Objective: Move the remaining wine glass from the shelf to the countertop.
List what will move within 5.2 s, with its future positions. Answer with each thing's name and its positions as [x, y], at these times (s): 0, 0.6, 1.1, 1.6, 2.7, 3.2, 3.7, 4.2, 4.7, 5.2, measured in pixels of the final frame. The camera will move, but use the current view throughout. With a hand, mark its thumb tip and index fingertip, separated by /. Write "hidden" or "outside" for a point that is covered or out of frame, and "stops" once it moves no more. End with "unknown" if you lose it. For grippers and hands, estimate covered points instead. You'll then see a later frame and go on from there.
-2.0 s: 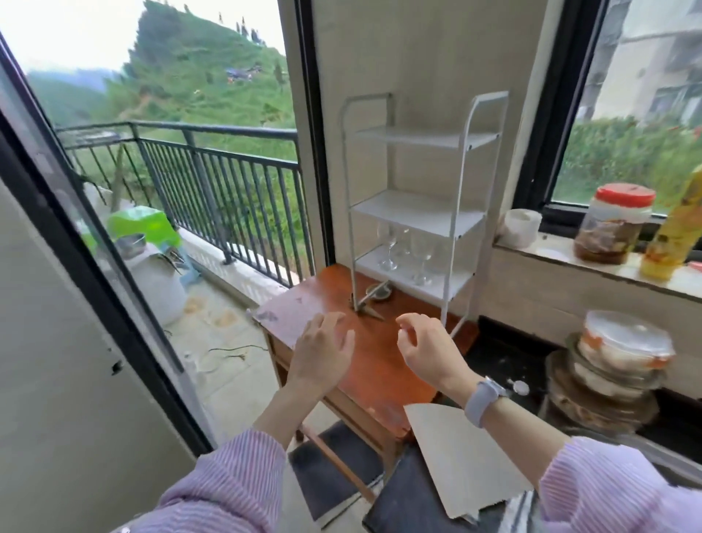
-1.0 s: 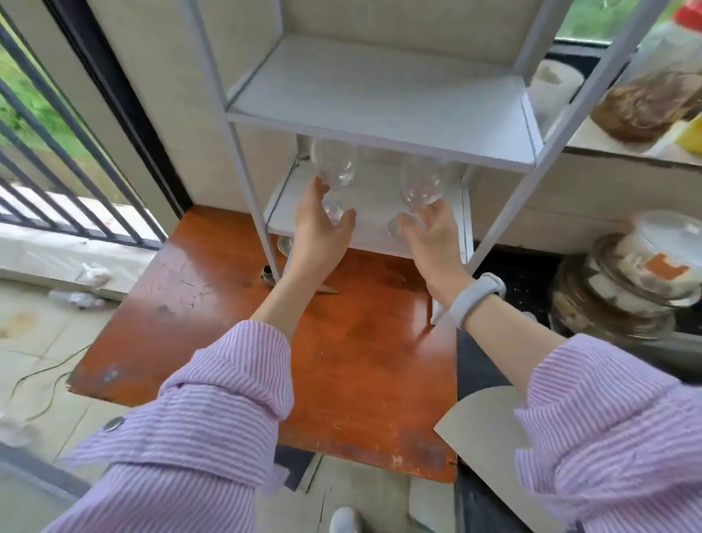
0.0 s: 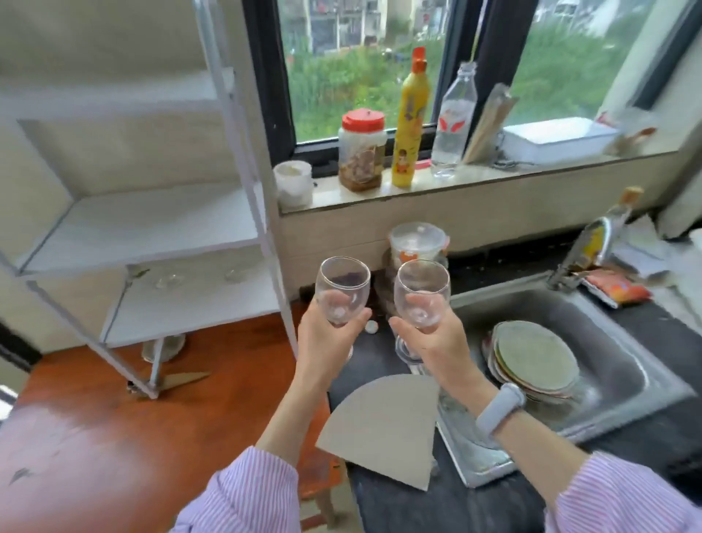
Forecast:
clear wine glass: [342, 300] outside outside outside outside outside outside stops
clear wine glass: [420, 304] outside hidden outside outside outside outside stops
left hand: [374, 308]/[358, 299] outside outside outside outside outside outside outside outside outside/[256, 519]
right hand: [392, 323]/[407, 300] outside unknown

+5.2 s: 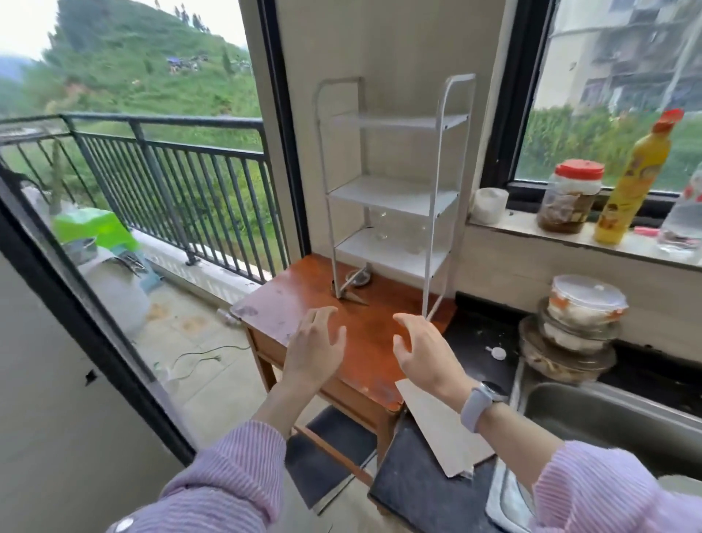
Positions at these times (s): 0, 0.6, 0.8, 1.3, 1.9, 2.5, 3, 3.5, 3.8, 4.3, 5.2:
clear wine glass: [383, 223] [383, 223] [383, 223] [383, 220] [378, 262] outside hidden hidden hidden hidden hidden
clear wine glass: [419, 233] [419, 233] [419, 233] [416, 231] [421, 275] outside hidden hidden hidden hidden hidden
left hand: [342, 325]/[337, 305] [363, 250]/[358, 237] [374, 234]/[366, 221] [384, 227]/[378, 216] [386, 262]/[382, 255] outside unknown
right hand: [393, 334]/[393, 310] [382, 259]/[392, 243] [394, 248]/[409, 236] [405, 235]/[413, 231] [399, 273]/[409, 269] outside unknown

